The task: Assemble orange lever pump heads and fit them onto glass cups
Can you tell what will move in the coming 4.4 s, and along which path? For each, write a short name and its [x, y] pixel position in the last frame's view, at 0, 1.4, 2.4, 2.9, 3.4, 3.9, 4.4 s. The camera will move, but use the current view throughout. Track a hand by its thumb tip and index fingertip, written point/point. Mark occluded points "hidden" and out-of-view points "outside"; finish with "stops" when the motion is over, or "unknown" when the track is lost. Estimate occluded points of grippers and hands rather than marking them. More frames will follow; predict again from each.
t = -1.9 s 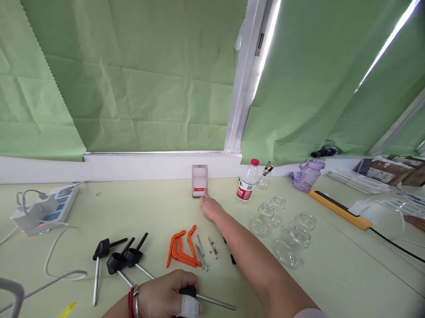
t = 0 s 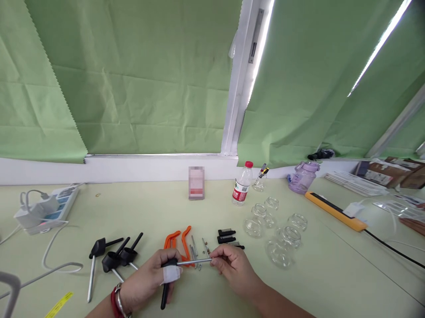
right hand: [211, 259]/[211, 260] [213, 256]/[221, 277] [214, 253]/[210, 259] [213, 254]/[213, 271] stops

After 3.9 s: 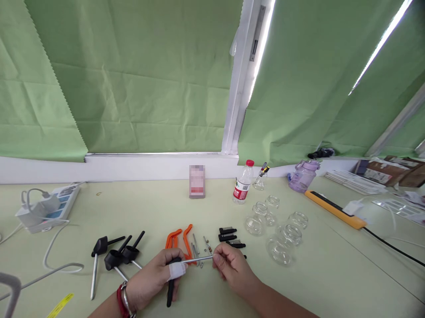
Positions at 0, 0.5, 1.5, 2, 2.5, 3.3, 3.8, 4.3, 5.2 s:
black pump head with metal tube: [178, 264] [178, 265] [177, 262] [159, 228] [155, 232] stops
black pump head with metal tube: [131, 254] [131, 254] [131, 254] [131, 254] [131, 254] [124, 265] [128, 265] [138, 296] [180, 266]
left hand: [190, 264]/[185, 270] [189, 265]/[184, 271] [184, 270]/[184, 267] [164, 227]/[160, 229] [124, 247]/[125, 244] [111, 270]/[128, 256] [117, 271]/[127, 263] [139, 285]/[136, 284] [181, 253]/[181, 270]
right hand: [215, 255]/[216, 266] [214, 254]/[216, 267] [217, 249]/[216, 258] [214, 258]/[212, 263] [212, 259]/[213, 263] [215, 252]/[209, 258] [220, 251]/[215, 260] [221, 251]/[217, 257] [216, 256]/[212, 254]

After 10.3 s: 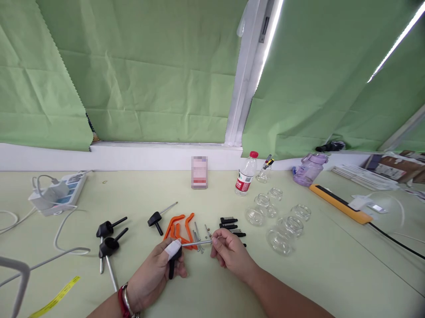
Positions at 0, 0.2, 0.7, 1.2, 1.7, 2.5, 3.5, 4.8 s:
black pump head with metal tube: [178, 249] [178, 250] [177, 257] [143, 209] [140, 218] stops
black pump head with metal tube: [109, 247] [109, 247] [109, 247] [109, 247] [109, 247] [107, 269] [171, 270] [177, 260]
left hand: [181, 239]/[184, 250] [183, 240]/[185, 251] [187, 264]/[183, 256] [148, 204]/[145, 201] [133, 208]/[131, 210] [99, 271]/[138, 248] [176, 280]/[179, 258] [180, 249]/[185, 249]
right hand: [212, 237]/[213, 244] [213, 237]/[215, 252] [215, 235]/[215, 251] [214, 242]/[213, 254] [216, 243]/[207, 237] [221, 242]/[219, 252] [211, 249]/[211, 247] [215, 244]/[214, 248]

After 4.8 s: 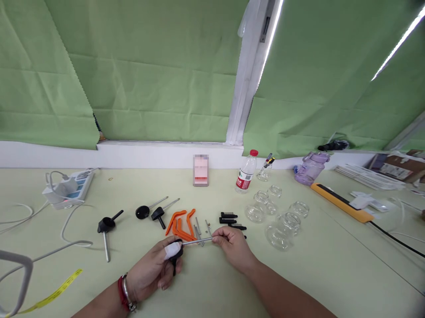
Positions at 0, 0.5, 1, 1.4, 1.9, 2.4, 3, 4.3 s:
black pump head with metal tube: [178, 249] [177, 248] [176, 247] [177, 247] [176, 247] [177, 247] [174, 253] [130, 217]
black pump head with metal tube: [106, 227] [106, 227] [106, 227] [106, 227] [106, 227] [106, 227] [106, 227] [109, 242]
left hand: [181, 240]/[186, 241] [182, 240]/[187, 241] [181, 239]/[186, 243] [180, 239]/[184, 246] [180, 238]/[183, 246] [180, 239]/[183, 245] [184, 260]/[179, 256] [100, 257]/[115, 235]
right hand: [214, 237]/[213, 241] [214, 230]/[214, 247] [215, 229]/[214, 244] [214, 229]/[215, 244] [213, 232]/[213, 238] [212, 233]/[212, 239] [212, 234]/[212, 245] [221, 241]/[206, 223]

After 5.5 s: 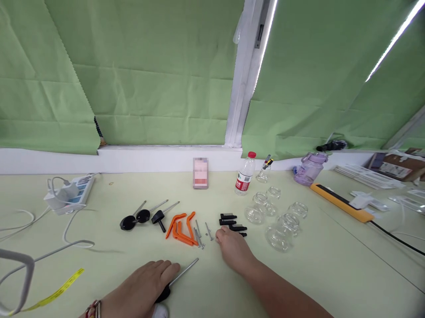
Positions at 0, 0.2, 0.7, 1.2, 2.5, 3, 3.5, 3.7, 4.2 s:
black pump head with metal tube: [166, 289] [170, 284] [176, 248] [178, 248] [179, 243] stops
left hand: [167, 311]/[182, 276] [174, 307]/[178, 284] [180, 255]/[184, 244] [183, 251]/[185, 242] [186, 238]/[188, 236] [187, 239]/[188, 238] [189, 248]/[188, 239] [190, 252]/[186, 241] [190, 250]/[186, 243]
right hand: [223, 239]/[220, 246] [222, 239]/[218, 245] [212, 245]/[213, 242] [212, 237]/[213, 240] [212, 236]/[213, 235] [212, 236]/[213, 234] [212, 235]/[213, 234] [213, 234]/[213, 234] [213, 233]/[214, 239]

